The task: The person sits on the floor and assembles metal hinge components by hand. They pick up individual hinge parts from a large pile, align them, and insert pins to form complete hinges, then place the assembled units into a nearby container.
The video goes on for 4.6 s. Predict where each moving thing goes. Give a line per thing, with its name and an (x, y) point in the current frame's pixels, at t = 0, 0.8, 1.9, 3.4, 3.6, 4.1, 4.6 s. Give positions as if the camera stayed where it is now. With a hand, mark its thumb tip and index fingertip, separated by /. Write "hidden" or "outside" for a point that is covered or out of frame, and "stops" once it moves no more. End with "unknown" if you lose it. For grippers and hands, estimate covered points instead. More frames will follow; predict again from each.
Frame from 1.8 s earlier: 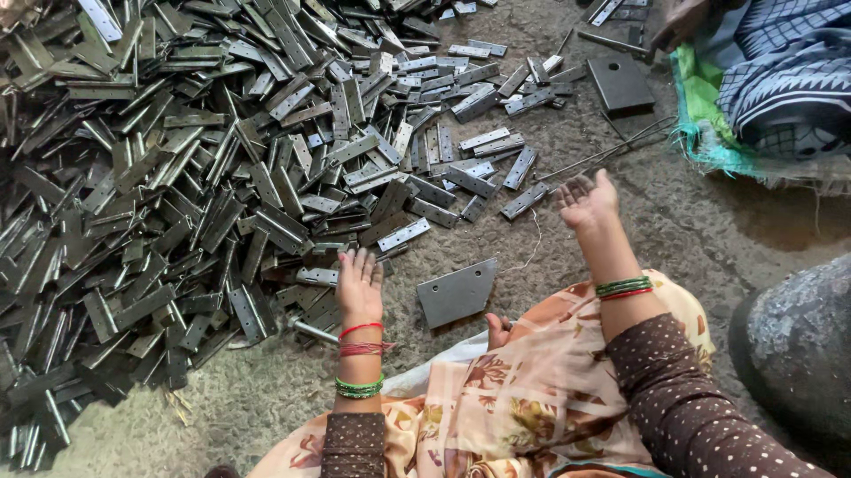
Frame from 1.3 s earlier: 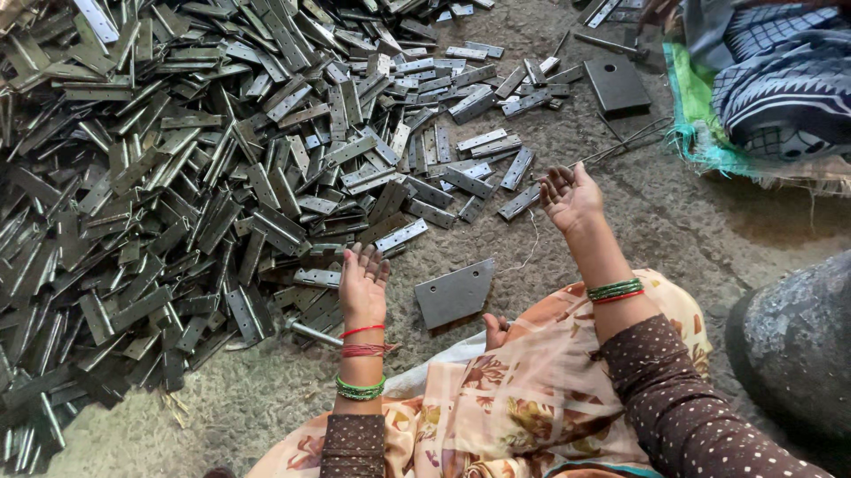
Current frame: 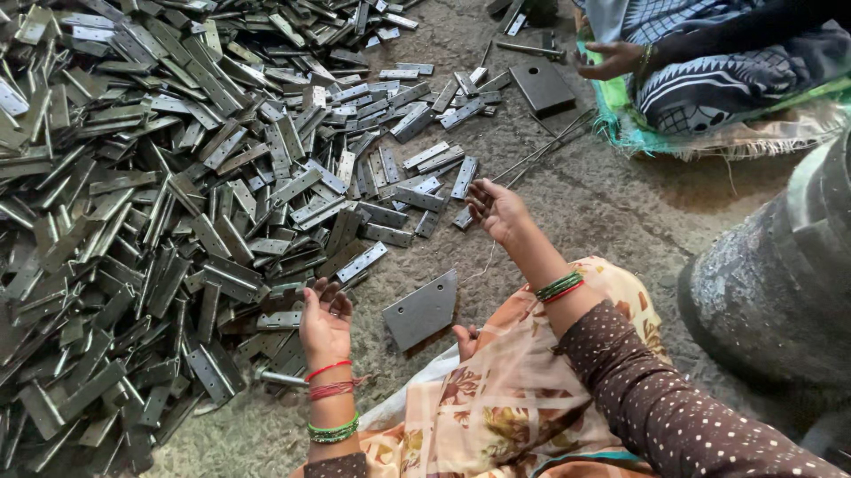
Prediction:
left hand: (303, 293)/(321, 283) (305, 292)/(322, 282) outside (232, 322)/(250, 288) (257, 304)/(274, 283) (224, 327)/(243, 302) (362, 288)/(351, 281)
right hand: (486, 181)/(478, 184) (485, 181)/(475, 184) (700, 234)/(663, 281) (580, 152)/(547, 152) (539, 154)/(520, 155) (521, 156)/(482, 161) (435, 296)/(420, 273)

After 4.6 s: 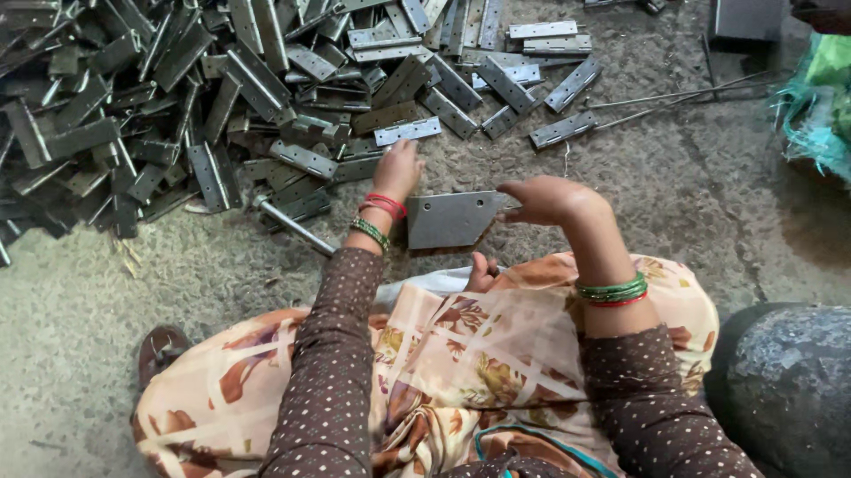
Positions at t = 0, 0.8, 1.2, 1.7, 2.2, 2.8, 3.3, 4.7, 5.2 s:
shiny steel hinge: (407, 130) (425, 98) (451, 197) (444, 181) outside (480, 193) (476, 201) (508, 193) (510, 189)
left hand: (423, 164)/(415, 150) (419, 120)/(423, 118) (433, 203)/(439, 179) (439, 197)/(429, 177) (340, 64)/(329, 29) (471, 198)/(466, 175) (475, 207)/(467, 184) (466, 187)/(461, 157) (456, 178)/(438, 134)
right hand: (505, 221)/(499, 185) (498, 206)/(497, 170) (498, 217)/(495, 184) (488, 213)/(490, 179) (485, 163)/(475, 151) (479, 176)/(474, 179) (477, 185)/(479, 186) (503, 170)/(484, 190) (509, 164)/(480, 183)

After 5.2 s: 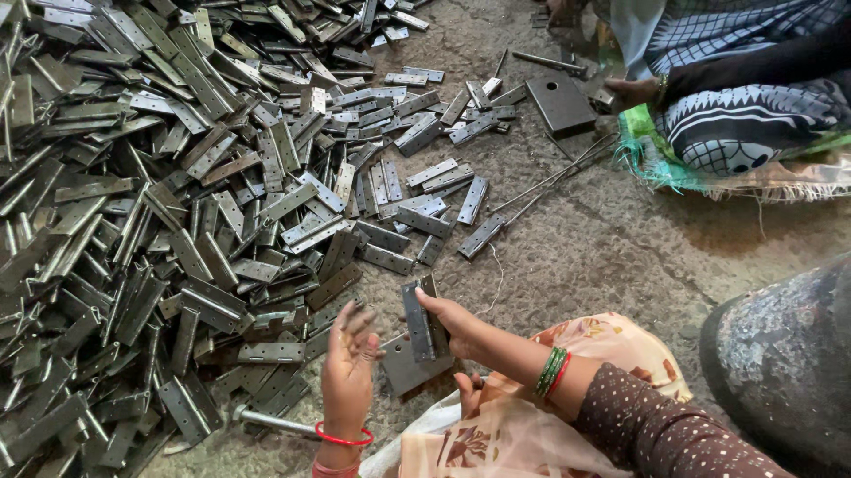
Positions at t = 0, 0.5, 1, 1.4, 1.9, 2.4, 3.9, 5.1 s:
left hand: (373, 336)/(344, 304) (324, 371)/(198, 411) (318, 370)/(190, 405) (321, 367)/(195, 406) (325, 368)/(203, 400) (325, 364)/(213, 383) unknown
right hand: (420, 291)/(406, 316) (421, 291)/(408, 316) (418, 289)/(404, 318) (418, 290)/(402, 316) (414, 288)/(397, 316) (414, 285)/(395, 306) (414, 282)/(398, 307) (415, 273)/(400, 298)

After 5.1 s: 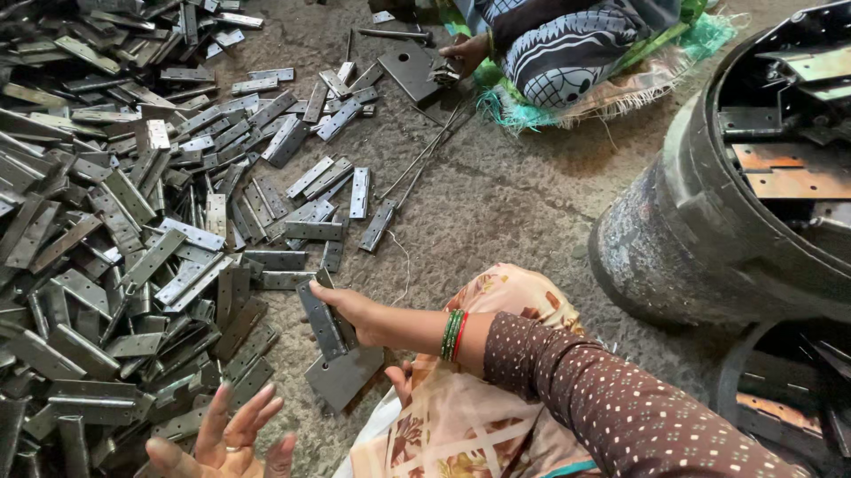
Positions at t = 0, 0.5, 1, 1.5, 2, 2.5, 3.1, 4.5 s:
shiny steel hinge: (324, 316) (332, 308) (325, 286) (331, 253) (330, 252) (324, 254) (316, 329) (324, 340)
dark steel hinge: (233, 292) (233, 292) (233, 292) (217, 290) (230, 304) (243, 318) (245, 386) (252, 363)
brownish steel hinge: (241, 328) (241, 328) (241, 328) hidden hidden hidden (258, 386) (217, 376)
left hand: (162, 442)/(227, 388) (305, 421)/(190, 409) (337, 403)/(323, 366) (230, 295)/(212, 285) (218, 275)/(217, 277) (249, 320)/(249, 321) (253, 394)/(234, 403) (235, 377)/(225, 381)
right hand: (313, 285)/(307, 313) (322, 273)/(313, 301) (323, 247)/(305, 267) (339, 215)/(315, 230) (329, 217)/(304, 230) (323, 217)/(295, 232) (296, 296)/(291, 314) (292, 324)/(289, 329)

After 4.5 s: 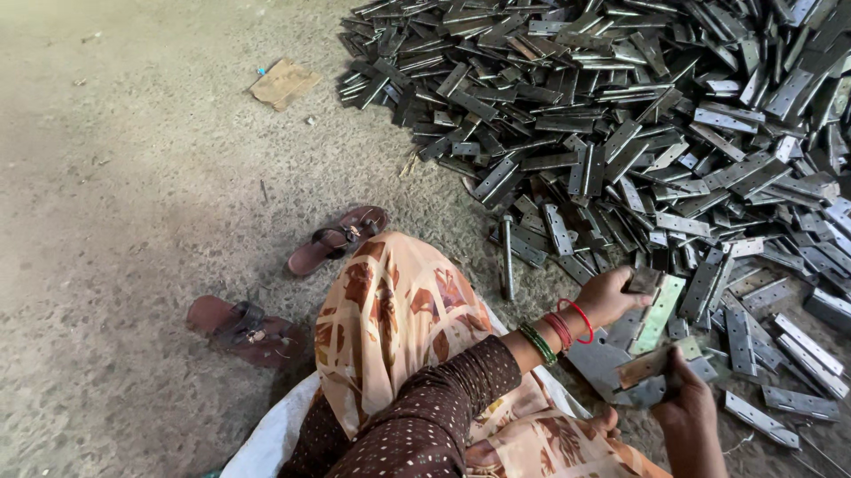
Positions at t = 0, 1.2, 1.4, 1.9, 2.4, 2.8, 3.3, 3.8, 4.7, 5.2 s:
shiny steel hinge: (654, 374) (663, 378) (657, 382) (642, 392) (647, 383) (700, 400) (722, 405) (714, 396) (671, 364) (672, 367)
dark steel hinge: (657, 313) (662, 364) (666, 381) hidden hidden hidden hidden hidden hidden hidden
brownish steel hinge: (641, 281) (647, 308) (678, 366) (658, 379) (664, 372) (717, 391) (743, 397) (736, 390) (677, 349) (677, 352)
grey steel hinge: (598, 263) (598, 263) (598, 263) (598, 263) (598, 263) (598, 263) (605, 281) (635, 289) (628, 327) (623, 328)
left hand: (651, 301)/(638, 288) (653, 324)/(652, 304) (679, 344)/(688, 313) (649, 328)/(658, 306) (588, 329)/(595, 316) (586, 329)/(594, 322) (625, 294)/(627, 298) (656, 306)/(683, 283) (683, 316)/(677, 283) (663, 302)/(663, 291)
right hand: (680, 348)/(670, 342) (723, 352)/(685, 339) (729, 361)/(678, 335) (675, 368)/(668, 366) (683, 366)/(676, 363) (743, 397)/(736, 382) (774, 409)/(771, 396) (764, 398)/(760, 389) (703, 338)/(669, 333) (678, 341)/(662, 332)

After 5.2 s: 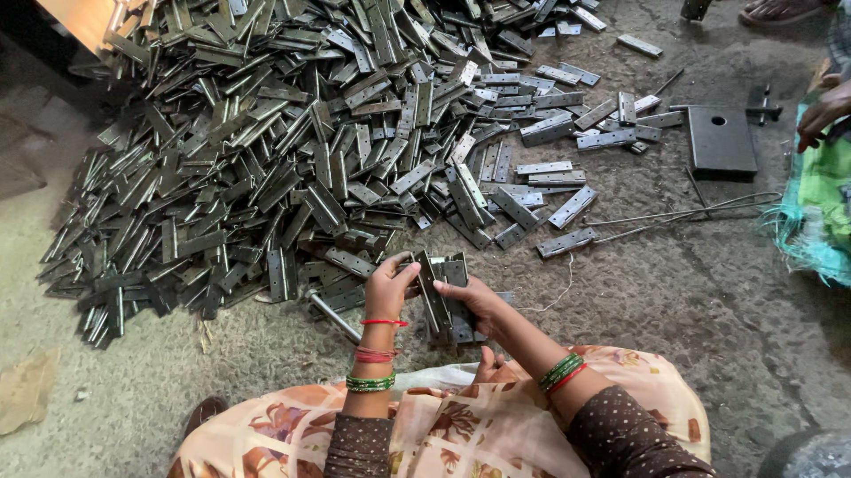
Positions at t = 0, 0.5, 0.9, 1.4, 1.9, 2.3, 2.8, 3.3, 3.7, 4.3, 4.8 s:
shiny steel hinge: (457, 300) (461, 298) (461, 301) (473, 313) (504, 286) hidden hidden hidden hidden hidden hidden
grey steel hinge: (433, 295) (434, 291) (430, 293) (468, 292) (505, 266) (494, 268) (495, 268) (494, 272) (492, 272) (487, 274) (481, 261)
dark grey steel hinge: (391, 281) (391, 281) (391, 281) (391, 281) (411, 270) (423, 268) (430, 271) (427, 275) (430, 279) (420, 284) (399, 295)
left hand: (414, 266)/(413, 255) (402, 270)/(405, 257) (410, 271)/(407, 250) (387, 262)/(372, 242) (407, 270)/(414, 261) (421, 268)/(426, 251) (426, 275)/(432, 258) (424, 282)/(428, 262) (425, 287)/(432, 263) (416, 290)/(424, 270) (427, 287)/(434, 268)
right hand: (437, 285)/(433, 284) (444, 281)/(440, 282) (453, 268)/(441, 276) (469, 272)/(460, 283) (505, 252)/(501, 254) (496, 250)/(493, 258) (497, 252)/(496, 252) (496, 256)/(493, 265) (490, 256)/(486, 258) (490, 256)/(489, 263) (488, 244)/(485, 244)

